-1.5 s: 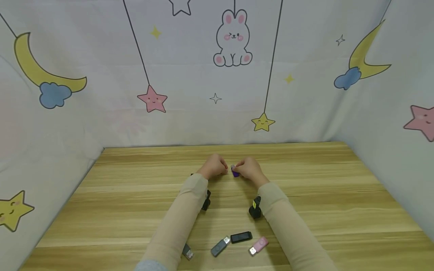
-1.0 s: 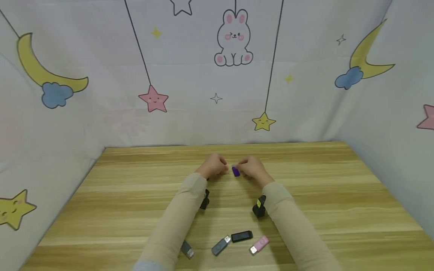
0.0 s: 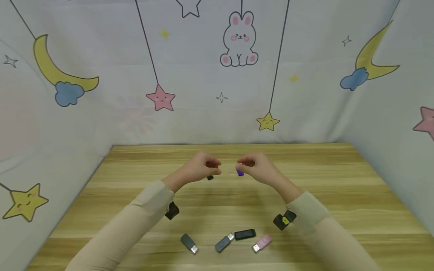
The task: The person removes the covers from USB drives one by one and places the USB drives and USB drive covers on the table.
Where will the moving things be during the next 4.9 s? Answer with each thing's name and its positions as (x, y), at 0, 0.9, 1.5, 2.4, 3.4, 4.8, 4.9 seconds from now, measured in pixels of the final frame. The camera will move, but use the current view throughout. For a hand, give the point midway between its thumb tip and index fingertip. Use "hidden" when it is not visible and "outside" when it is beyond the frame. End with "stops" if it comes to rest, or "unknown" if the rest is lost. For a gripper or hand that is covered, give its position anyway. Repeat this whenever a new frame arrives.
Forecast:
gray USB drive: (189, 243) (189, 243) (189, 243) (190, 241) (190, 242) (193, 236) (194, 234)
left hand: (218, 167) (193, 199) (188, 223) (187, 237) (186, 240) (185, 234) (186, 233)
right hand: (233, 164) (202, 202) (192, 228) (190, 241) (189, 246) (195, 236) (196, 234)

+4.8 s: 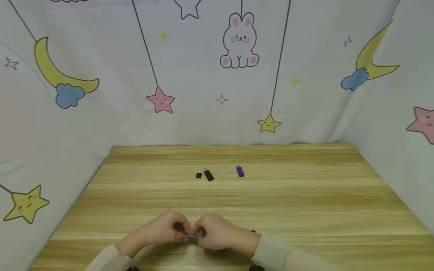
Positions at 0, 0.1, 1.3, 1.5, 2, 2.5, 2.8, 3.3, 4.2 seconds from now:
gray USB drive: (193, 238) (193, 236) (216, 209) (218, 207) (222, 206) (223, 216) (223, 222) (227, 220) (234, 212)
left hand: (185, 236) (185, 235) (210, 211) (213, 209) (216, 210) (224, 207) (228, 209) (229, 207) (225, 211)
right hand: (194, 238) (195, 236) (210, 211) (211, 210) (215, 208) (217, 217) (218, 218) (221, 217) (227, 213)

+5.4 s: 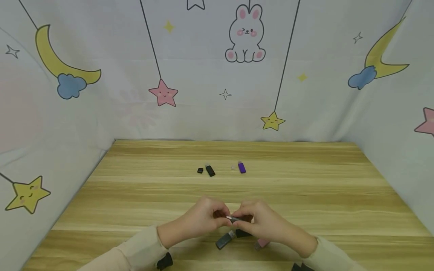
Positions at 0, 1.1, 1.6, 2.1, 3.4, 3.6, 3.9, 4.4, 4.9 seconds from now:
gray USB drive: (237, 220) (246, 202) (261, 177) (268, 164) (273, 159) (273, 161) (272, 164) stops
clear USB cap: (229, 218) (229, 204) (241, 181) (249, 162) (260, 157) (261, 160) (262, 163) stops
left hand: (228, 221) (228, 206) (239, 182) (248, 162) (256, 156) (257, 159) (258, 162) stops
right hand: (228, 221) (240, 202) (254, 178) (261, 164) (266, 155) (266, 158) (266, 160) stops

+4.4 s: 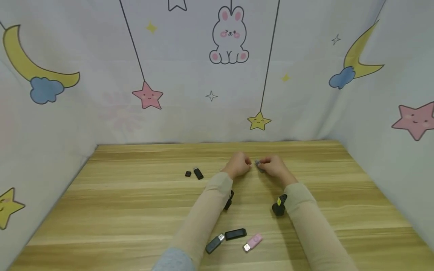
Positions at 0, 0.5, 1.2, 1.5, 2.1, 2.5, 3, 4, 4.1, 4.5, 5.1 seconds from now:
left hand: (246, 165) (246, 165) (247, 164) (248, 163) (248, 151) (243, 162) (231, 188) (227, 224) (227, 226) (227, 233) (225, 235)
right hand: (254, 163) (254, 163) (254, 163) (256, 162) (256, 153) (250, 160) (242, 179) (229, 221) (228, 224) (227, 230) (228, 234)

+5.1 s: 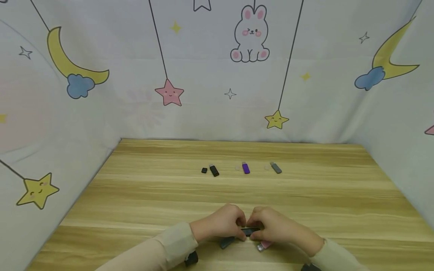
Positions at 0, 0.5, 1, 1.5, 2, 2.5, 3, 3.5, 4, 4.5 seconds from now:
black USB drive: (251, 232) (250, 232) (251, 225) (252, 221) (249, 224) (248, 222) (249, 223) stops
black USB cap: (243, 232) (244, 232) (244, 225) (242, 220) (239, 223) (239, 222) (240, 222) (241, 225) (240, 225) (236, 221)
left hand: (241, 231) (241, 232) (242, 227) (240, 222) (238, 225) (239, 226) (241, 226) (240, 227) (239, 227) (237, 223)
right hand: (244, 231) (244, 231) (247, 226) (244, 222) (237, 225) stops

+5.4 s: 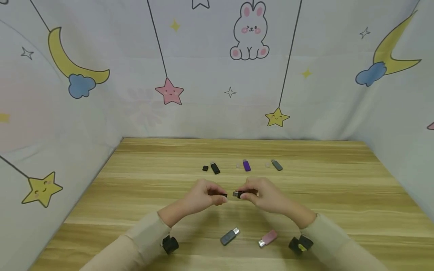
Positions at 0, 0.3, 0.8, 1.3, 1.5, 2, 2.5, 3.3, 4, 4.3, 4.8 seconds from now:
black USB drive: (239, 194) (236, 183) (227, 177) (223, 178) (222, 179) (222, 181) (221, 184) stops
black USB cap: (224, 196) (218, 186) (211, 178) (207, 176) (206, 177) (207, 178) (205, 181) stops
left hand: (224, 196) (217, 188) (211, 179) (206, 175) (206, 176) (205, 178) (203, 180) stops
right hand: (235, 194) (231, 183) (221, 176) (217, 175) (216, 176) (216, 177) (215, 181) stops

